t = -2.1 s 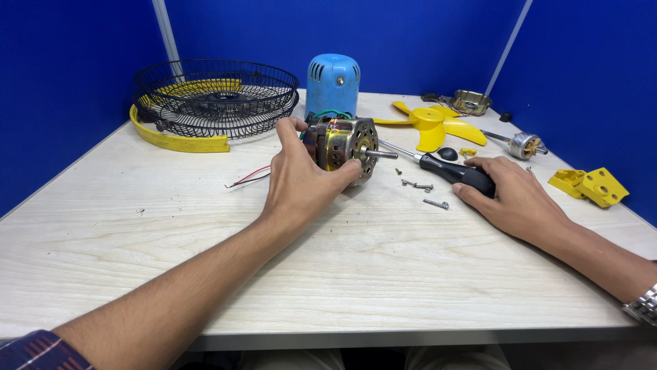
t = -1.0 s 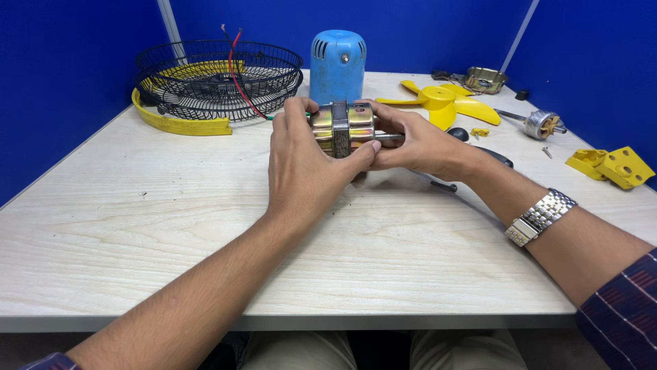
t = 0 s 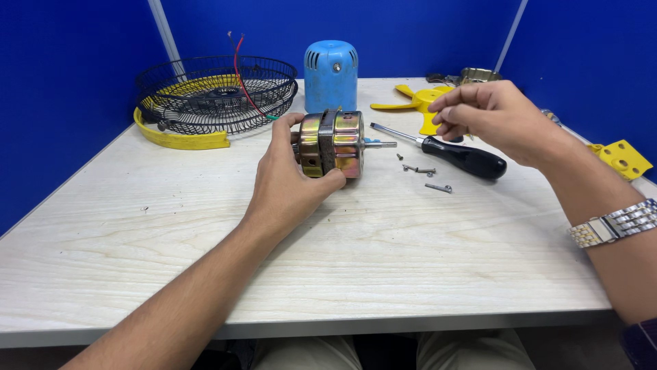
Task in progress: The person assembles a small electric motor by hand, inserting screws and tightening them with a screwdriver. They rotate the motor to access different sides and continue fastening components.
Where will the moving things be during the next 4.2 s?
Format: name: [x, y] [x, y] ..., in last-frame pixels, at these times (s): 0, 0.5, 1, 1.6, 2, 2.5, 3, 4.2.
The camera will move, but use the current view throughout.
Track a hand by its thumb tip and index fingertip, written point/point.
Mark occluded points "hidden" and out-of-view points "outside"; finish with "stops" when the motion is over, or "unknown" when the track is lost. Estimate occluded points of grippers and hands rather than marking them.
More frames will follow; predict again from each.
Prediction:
brass-colored electric motor with wires: [332, 145] [330, 147] [330, 148] [329, 160] stops
long steel bolt: [425, 171] [425, 171] [425, 170] [434, 178] [429, 162] [360, 132] [356, 138] [365, 125]
left hand: [339, 179]/[302, 117] [339, 181]/[298, 115] [323, 164]/[287, 114] [319, 145]/[302, 118] [312, 124]/[309, 124] [362, 129]/[366, 119] [365, 147]/[364, 128] [295, 129]/[301, 133]
right hand: [441, 111]/[431, 109] [435, 153]/[435, 152] [435, 174]/[436, 165] [435, 176]/[431, 170] [427, 165]/[431, 161] [372, 112]/[365, 131] [371, 120]/[363, 134] [373, 136]/[370, 116]

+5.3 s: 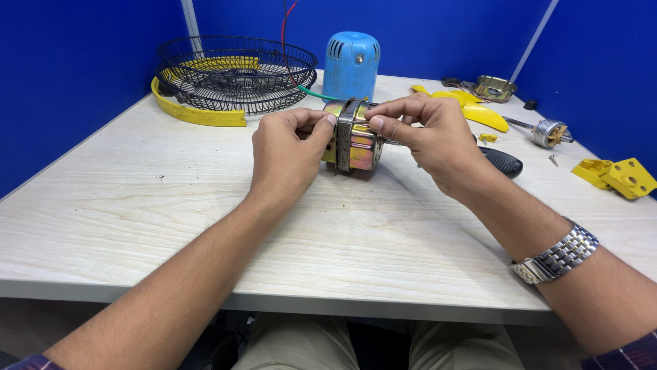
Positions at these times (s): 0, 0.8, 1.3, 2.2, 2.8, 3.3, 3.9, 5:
brass-colored electric motor with wires: [351, 135] [350, 132] [349, 135] [345, 133] [339, 129] [337, 132] [334, 135] [337, 128]
left hand: [330, 119]/[330, 125] [329, 121]/[330, 125] [330, 119]/[331, 123] [333, 121]/[334, 121] [334, 124]/[333, 121] [340, 128]/[336, 120] [342, 123]/[334, 120] [348, 123]/[341, 121]

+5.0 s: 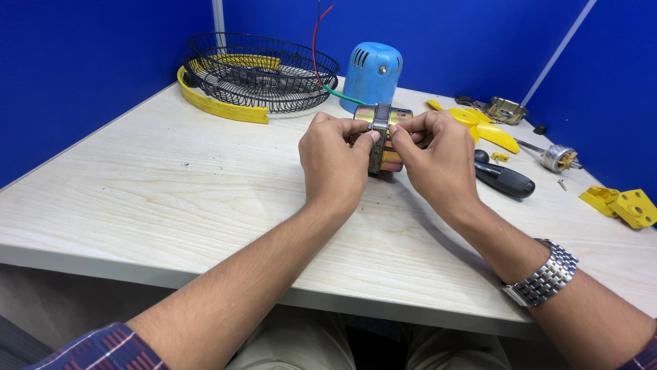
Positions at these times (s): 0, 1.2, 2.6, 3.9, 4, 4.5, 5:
left hand: [373, 133]/[365, 131] [378, 130]/[371, 134] [371, 124]/[374, 123] [370, 124]/[366, 127] [369, 124]/[366, 127] [386, 138]/[364, 123] [372, 133]/[364, 119]
right hand: [395, 127]/[398, 132] [398, 129]/[394, 134] [398, 126]/[398, 127] [397, 129]/[398, 132] [398, 129]/[399, 132] [397, 122]/[389, 129] [490, 130]/[489, 127]

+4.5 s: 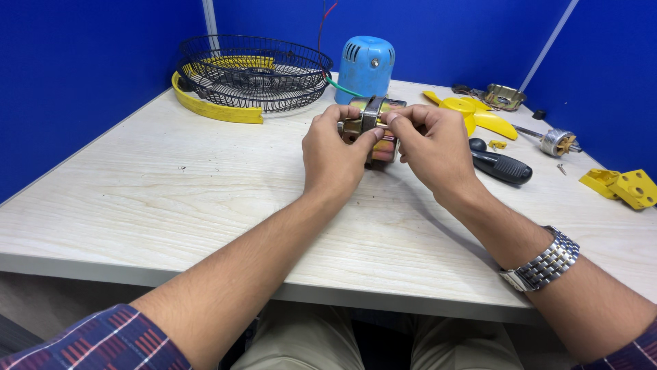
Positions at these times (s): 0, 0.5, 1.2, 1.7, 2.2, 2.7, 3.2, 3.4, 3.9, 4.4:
brass-colored electric motor with wires: [374, 129] [376, 129] [371, 127] [354, 122] stops
black-handled screwdriver: [483, 161] [483, 161] [488, 119] [467, 152] [450, 159] [450, 158] [455, 148] [462, 136] [465, 137] [460, 138]
left hand: [378, 131]/[356, 118] [365, 127]/[356, 113] [388, 140]/[352, 112] [359, 135]/[326, 102] stops
right hand: [389, 114]/[382, 123] [483, 118]/[483, 115] [492, 139]/[491, 133] [472, 172]/[472, 160] [454, 177]/[457, 162] [455, 175]/[458, 163] [457, 164]/[462, 153] [482, 141]/[478, 135] [508, 135]/[498, 128] [482, 164]/[503, 139]

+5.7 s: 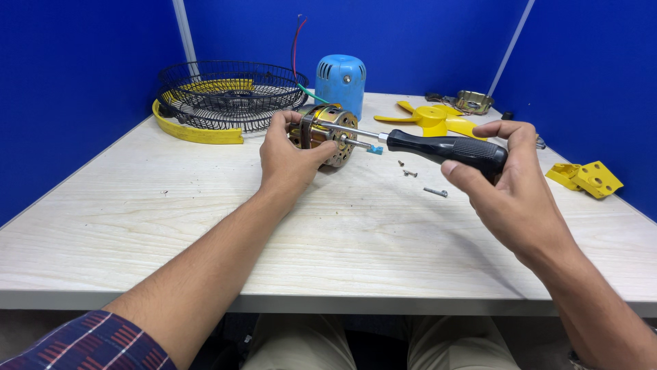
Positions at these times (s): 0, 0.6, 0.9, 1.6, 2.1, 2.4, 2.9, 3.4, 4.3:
right hand: [456, 153]/[477, 137] [463, 151]/[464, 159] [458, 148]/[468, 149] [448, 159]/[469, 140] [455, 154]/[470, 150] [453, 157]/[464, 146] [461, 149]/[474, 147] [467, 143]/[476, 148] [457, 150]/[469, 148]

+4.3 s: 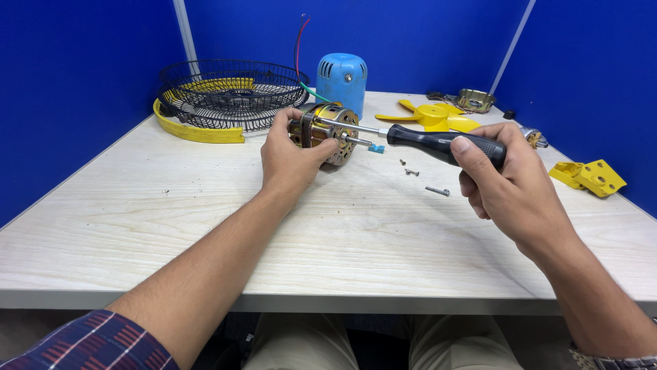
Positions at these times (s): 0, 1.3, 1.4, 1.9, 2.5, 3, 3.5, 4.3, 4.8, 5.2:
left hand: [332, 146]/[307, 122] [334, 144]/[308, 121] [334, 143]/[306, 121] [298, 119]/[302, 114] stops
right hand: [458, 148]/[470, 146] [459, 143]/[466, 159] [458, 143]/[462, 157] [462, 140]/[460, 149] [448, 154]/[460, 139] [461, 141]/[467, 150] [471, 127]/[471, 154] [472, 133]/[466, 148] [473, 127]/[475, 136] [469, 132]/[475, 133]

